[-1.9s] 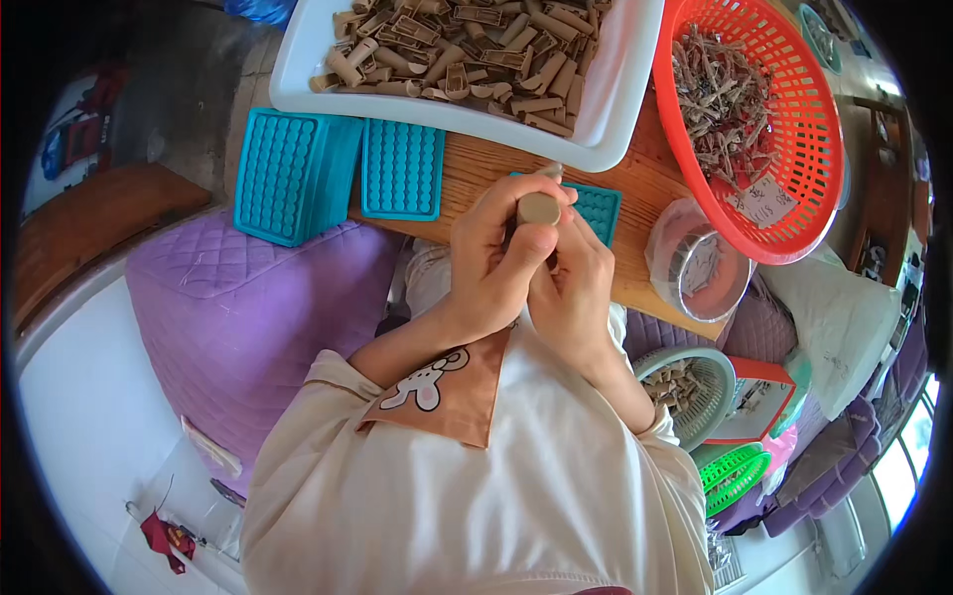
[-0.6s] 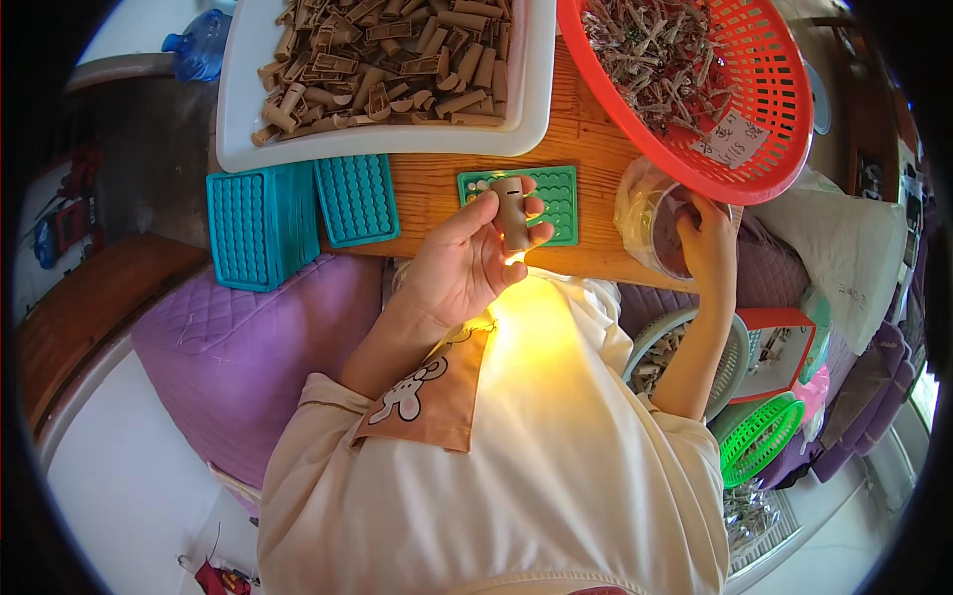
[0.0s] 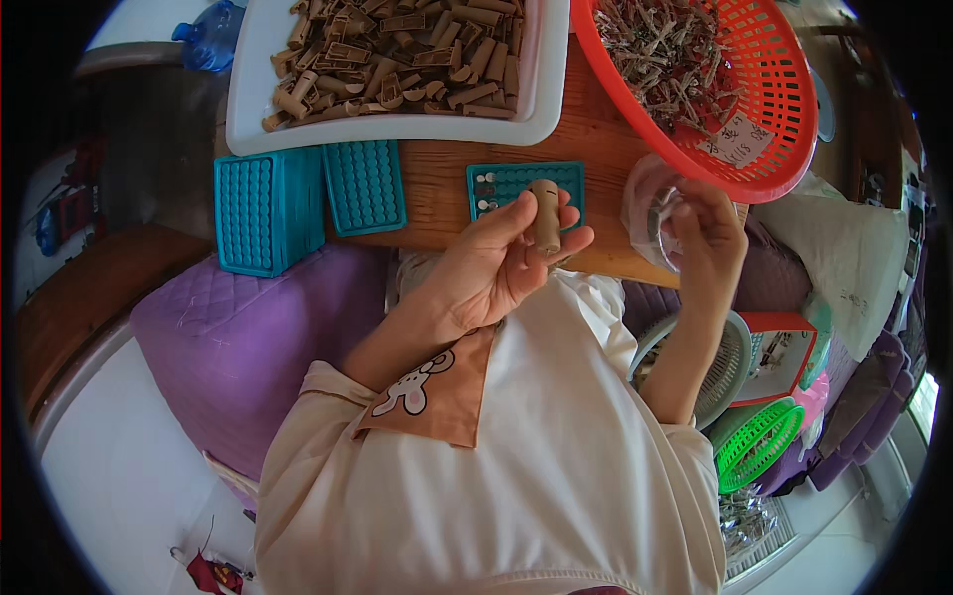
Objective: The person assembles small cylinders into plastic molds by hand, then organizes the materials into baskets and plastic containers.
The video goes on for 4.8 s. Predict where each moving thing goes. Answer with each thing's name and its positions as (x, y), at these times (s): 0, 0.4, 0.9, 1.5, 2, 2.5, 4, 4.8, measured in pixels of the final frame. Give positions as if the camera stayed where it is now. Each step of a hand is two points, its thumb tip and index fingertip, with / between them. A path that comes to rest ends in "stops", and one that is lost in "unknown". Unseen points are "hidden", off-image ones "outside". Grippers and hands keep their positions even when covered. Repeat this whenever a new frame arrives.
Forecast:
tan plastic LED candle cylinder: (546, 217) (547, 226) (550, 231) (558, 214) (566, 251) (554, 243) hidden hidden
small white pull tab: (666, 204) (568, 204) (573, 209) (580, 214) (557, 228) (515, 274) hidden hidden
left hand: (521, 191)/(556, 198) (527, 199)/(569, 203) (550, 215)/(571, 193) (574, 239)/(573, 206) (559, 280)/(533, 232) (553, 265)/(497, 258) (610, 300)/(616, 227) (446, 47)/(446, 41)
right hand: (678, 202)/(680, 187) (578, 197)/(581, 194) (573, 207)/(574, 205) (570, 223)/(583, 196) (577, 262)/(575, 224) (576, 251)/(573, 221) (671, 334)/(665, 316) (665, 84)/(663, 70)

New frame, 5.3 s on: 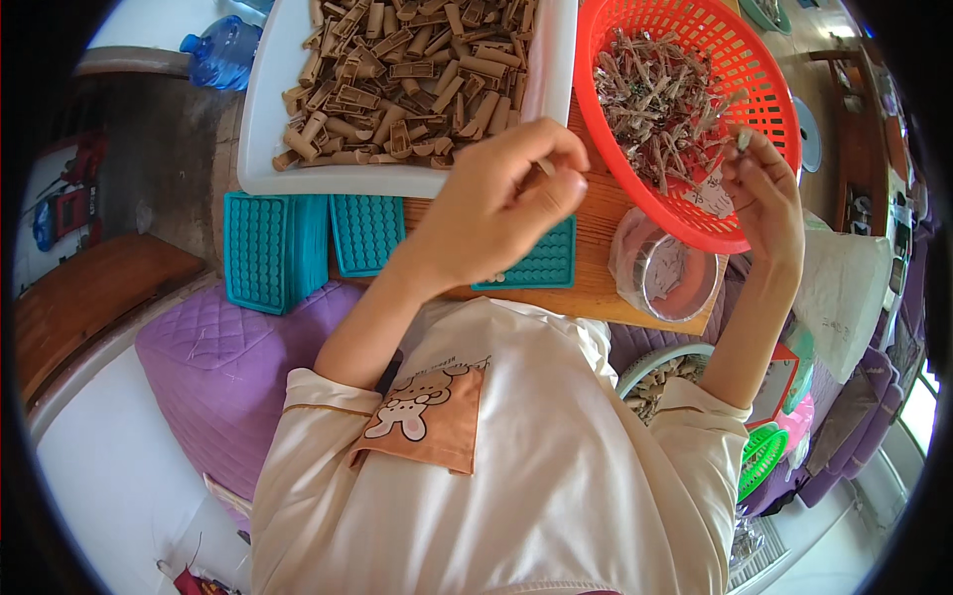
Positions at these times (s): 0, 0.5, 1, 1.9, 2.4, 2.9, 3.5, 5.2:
tan plastic half shell: (533, 178) (522, 250) (499, 261) (528, 257) (515, 244) (496, 226) (498, 225) (453, 266)
LED module with wire leads: (740, 143) (594, 243) (568, 258) (554, 264) (519, 255) (499, 229) (499, 225) (455, 271)
left hand: (580, 187)/(579, 168) (581, 263)/(580, 229) (557, 275)/(557, 242) (548, 299)/(543, 220) (518, 278)/(526, 204) (481, 222)/(498, 179) (474, 219)/(494, 179) (445, 256)/(456, 235)
right hand: (744, 152)/(734, 123) (597, 246)/(612, 232) (568, 268)/(586, 244) (554, 280)/(573, 274) (542, 284)/(534, 266) (544, 271)/(554, 234) (534, 264)/(544, 228) (510, 260)/(512, 245)

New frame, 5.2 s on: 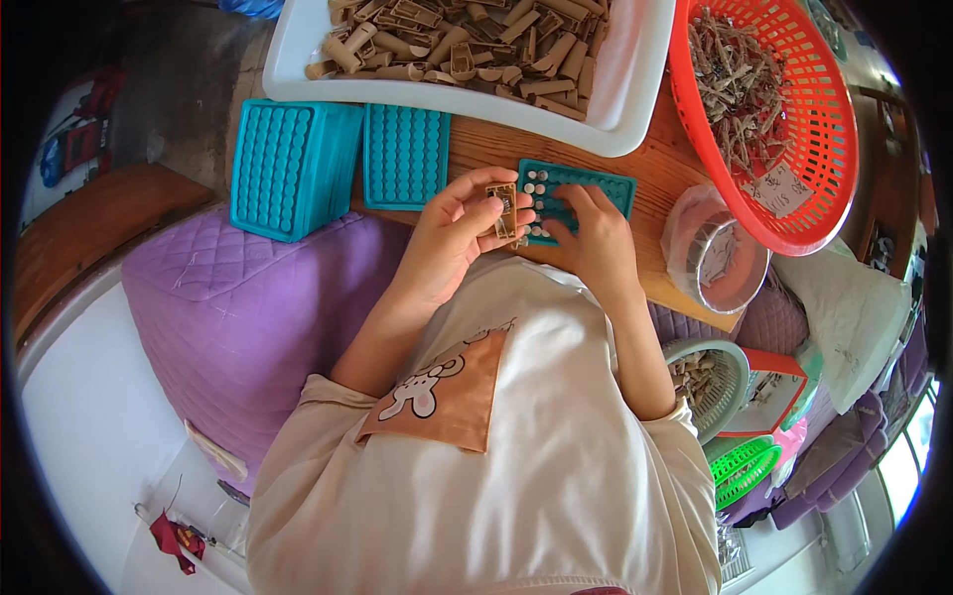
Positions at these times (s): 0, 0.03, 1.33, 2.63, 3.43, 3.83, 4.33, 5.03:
tan plastic half shell: (502, 210) (503, 211) (505, 246) (497, 253) (529, 257) (532, 283) (504, 264) (484, 231)
LED module with wire leads: (503, 216) (504, 217) (506, 254) (497, 264) hidden hidden hidden (485, 239)
silver button battery: hidden hidden (510, 237) (501, 241) hidden hidden hidden (485, 213)
silver button battery: hidden hidden (553, 226) hidden hidden hidden hidden (488, 219)
silver button battery: hidden hidden hidden (565, 190) (532, 259) hidden hidden (489, 225)
left hand: (495, 196)/(509, 176) (498, 198)/(511, 178) (507, 240)/(520, 218) (500, 242)/(519, 226) (530, 270)/(540, 240) (533, 293)/(548, 276) (506, 275)/(524, 260) (475, 220)/(496, 189)
right hand: (558, 216)/(563, 200) (556, 219)/(561, 201) (560, 231)/(564, 222) (570, 196)/(575, 177) (552, 262)/(556, 252) (539, 270)/(528, 219) outside outside

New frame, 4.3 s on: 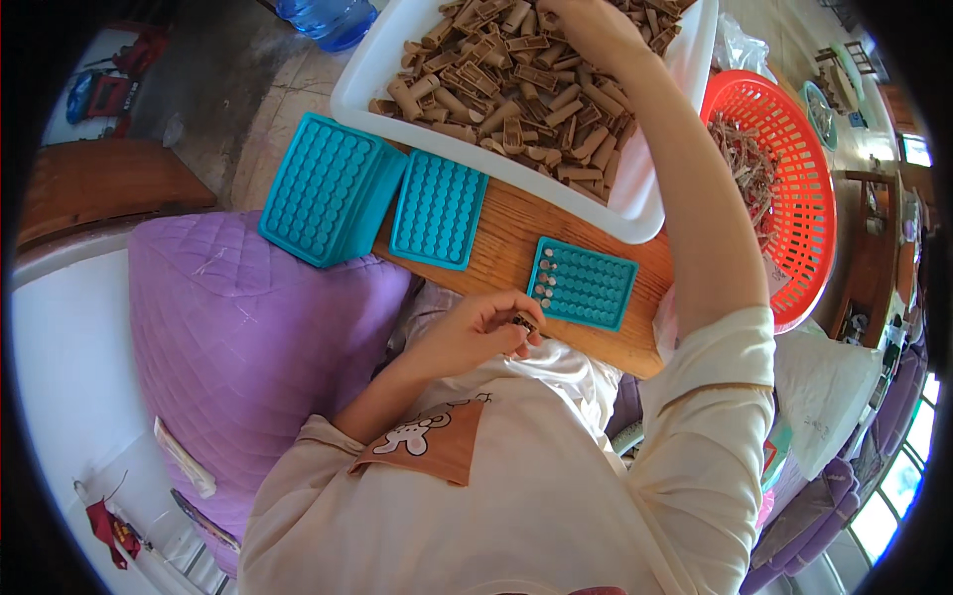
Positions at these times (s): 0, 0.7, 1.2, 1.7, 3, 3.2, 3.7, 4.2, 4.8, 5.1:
tan plastic half shell: (523, 326) (516, 292) (547, 263) (562, 281) (560, 305) (568, 293) (556, 285) (578, 303) (590, 310) (595, 330)
tan plastic half shell cover: hidden (616, 27) (601, 270) (579, 283) (563, 294) (572, 283) (563, 284) (586, 303) (597, 312) (602, 332)
LED module with wire leads: hidden (516, 299) (547, 266) hidden hidden hidden hidden hidden hidden hidden
silver button battery: hidden (520, 276) (540, 258) hidden hidden hidden hidden hidden hidden hidden
silver button battery: hidden (522, 281) (543, 263) hidden hidden hidden hidden hidden hidden hidden
silver button battery: hidden (522, 287) (546, 268) hidden hidden hidden hidden hidden hidden hidden
left hand: (524, 336)/(541, 324) (512, 280)/(532, 256) (527, 265)/(543, 216) (565, 306)/(571, 250) (582, 322)/(584, 288) (581, 311)/(592, 280) (546, 276)/(572, 253) (566, 279)/(589, 277) (580, 290)/(599, 292) (584, 307)/(607, 306)
right hand: (565, 21)/(551, 5) (622, 41)/(612, 27) (592, 302)/(595, 262) (565, 305)/(584, 282) (543, 322)/(551, 302) (554, 329)/(566, 305) (706, 333)/(707, 322) (690, 325)/(694, 317) (719, 343)/(714, 330) (648, 337)/(658, 317)

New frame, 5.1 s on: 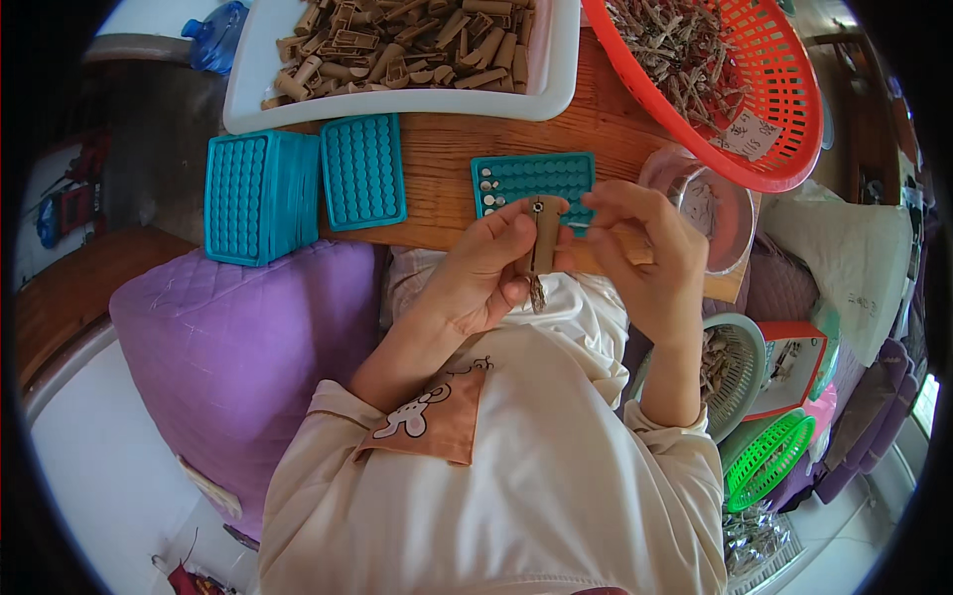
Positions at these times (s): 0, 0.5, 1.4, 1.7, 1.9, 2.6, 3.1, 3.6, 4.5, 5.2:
tan plastic half shell: (542, 235) (544, 252) (545, 257) (542, 258) (538, 254) (566, 251) (565, 286) (570, 289) (597, 280) hidden
tan plastic half shell cover: (551, 235) (553, 255) (554, 258) (551, 259) (548, 255) (562, 244) (566, 276) (570, 278) (601, 274) hidden
small white pull tab: hidden hidden (568, 236) (567, 235) (566, 234) (563, 232) (553, 246) (542, 263) (578, 285) hidden
left hand: (512, 210)/(554, 205) (532, 236)/(565, 222) (526, 238)/(568, 216) (535, 242)/(560, 210) (537, 240)/(554, 206) (564, 276)/(544, 229) (566, 302)/(506, 281) (567, 331)/(537, 252) (629, 322)/(631, 242) (597, 287)/(613, 234)
right hand: (609, 224)/(606, 193) (580, 241)/(587, 233) (568, 237)/(580, 229) (566, 237)/(577, 236) (563, 240)/(574, 235) (564, 268)/(574, 218) (568, 294)/(575, 241) (586, 325)/(583, 219) (579, 297)/(571, 274) (742, 213)/(745, 184)

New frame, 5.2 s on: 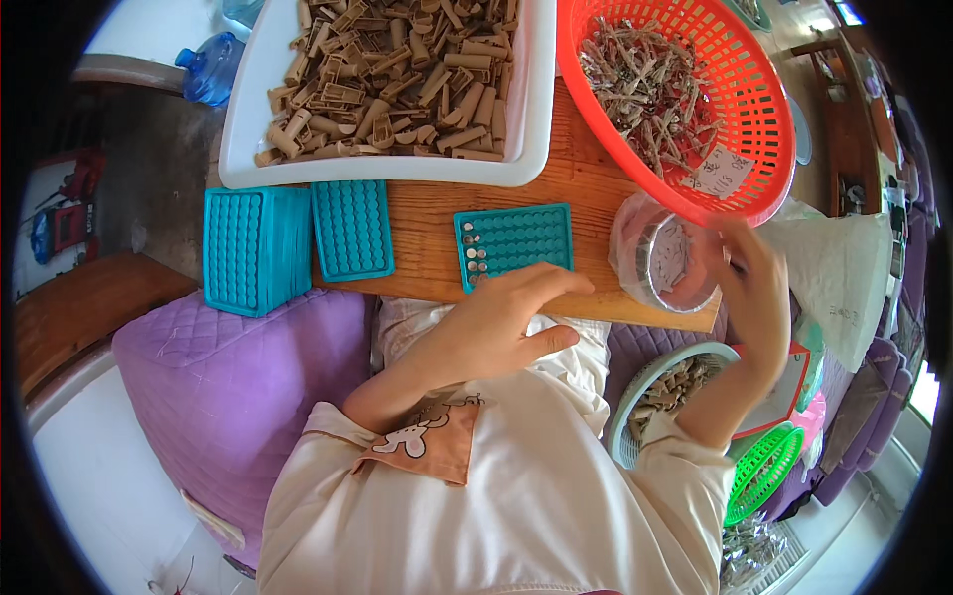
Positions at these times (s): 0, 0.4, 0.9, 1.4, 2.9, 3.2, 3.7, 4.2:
tan plastic half shell: hidden hidden hidden (495, 190) (498, 262) (492, 266) (486, 262) (460, 260)
LED module with wire leads: hidden hidden (711, 144) (567, 238) (504, 270) (496, 262) (487, 258) (458, 255)
left hand: (572, 337)/(586, 288) (454, 179)/(460, 154) (381, 123)/(395, 115) (483, 178)/(535, 147) (488, 279)/(516, 217) (485, 273)/(506, 224) (472, 268)/(490, 220) (440, 263)/(469, 219)
right hand: (713, 259)/(716, 229) (656, 113)/(653, 96) (710, 161)/(729, 143) (565, 255)/(588, 244) (520, 294)/(517, 277) (529, 290)/(540, 266) (531, 287)/(544, 253) (524, 294)/(525, 213)

